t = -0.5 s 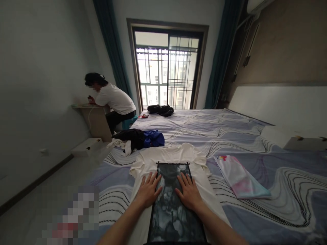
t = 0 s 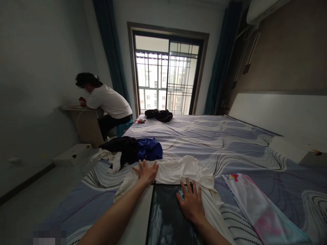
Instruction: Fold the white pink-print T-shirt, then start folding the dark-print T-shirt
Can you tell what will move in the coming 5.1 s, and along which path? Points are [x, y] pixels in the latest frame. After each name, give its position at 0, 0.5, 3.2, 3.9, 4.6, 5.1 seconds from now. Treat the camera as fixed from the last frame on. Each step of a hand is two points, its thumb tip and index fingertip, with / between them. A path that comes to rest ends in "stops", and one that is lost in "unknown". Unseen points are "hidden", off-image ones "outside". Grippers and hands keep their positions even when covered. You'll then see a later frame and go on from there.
white T-shirt with dark print: [173, 221] [172, 214] outside outside outside outside
left hand: [156, 165]/[154, 164] [159, 159]/[154, 157] outside [154, 201]/[154, 188] [154, 200]/[154, 188] [189, 186]/[186, 188]
right hand: [178, 194]/[181, 181] [177, 190]/[181, 178] outside/[255, 244] [243, 192]/[246, 193] [215, 228]/[211, 203] [224, 218]/[214, 199]

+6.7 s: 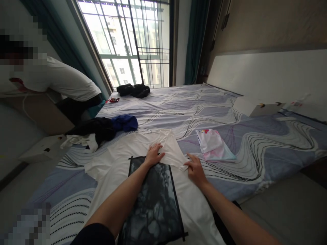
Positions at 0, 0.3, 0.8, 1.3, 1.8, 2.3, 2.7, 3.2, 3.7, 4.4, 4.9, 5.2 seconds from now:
left hand: [163, 153]/[162, 146] [164, 152]/[164, 145] [87, 169]/[77, 173] [119, 160]/[118, 155] [106, 178]/[106, 175] [105, 184]/[106, 182] [102, 189]/[105, 185] [98, 192]/[102, 183] [97, 191]/[106, 184] [100, 169]/[107, 163] [115, 149]/[122, 144] [127, 174]/[125, 163]
right hand: [191, 167]/[183, 165] [174, 158]/[171, 150] [166, 161]/[166, 151] [166, 161]/[166, 152] unknown

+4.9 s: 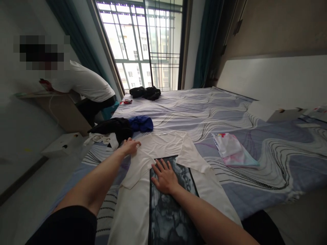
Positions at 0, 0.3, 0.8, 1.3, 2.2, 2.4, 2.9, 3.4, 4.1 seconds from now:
white T-shirt with dark print: [173, 195] [171, 198] [174, 198] [174, 196] [169, 183] [168, 183] [169, 184] [169, 184] [172, 197]
left hand: [135, 148]/[141, 144] [148, 173]/[145, 162] [125, 187]/[123, 177] [124, 187]/[129, 181] [150, 152]/[148, 145] [148, 141]/[148, 140] [142, 133]/[141, 134] [138, 138]/[133, 134] [126, 189]/[127, 174]
right hand: [150, 179]/[151, 164] [151, 178]/[154, 161] [176, 203]/[171, 186] [182, 203]/[177, 186] [178, 150]/[180, 141] [176, 141]/[178, 134] [181, 131]/[181, 132] [185, 142]/[191, 132] [209, 170]/[204, 161]

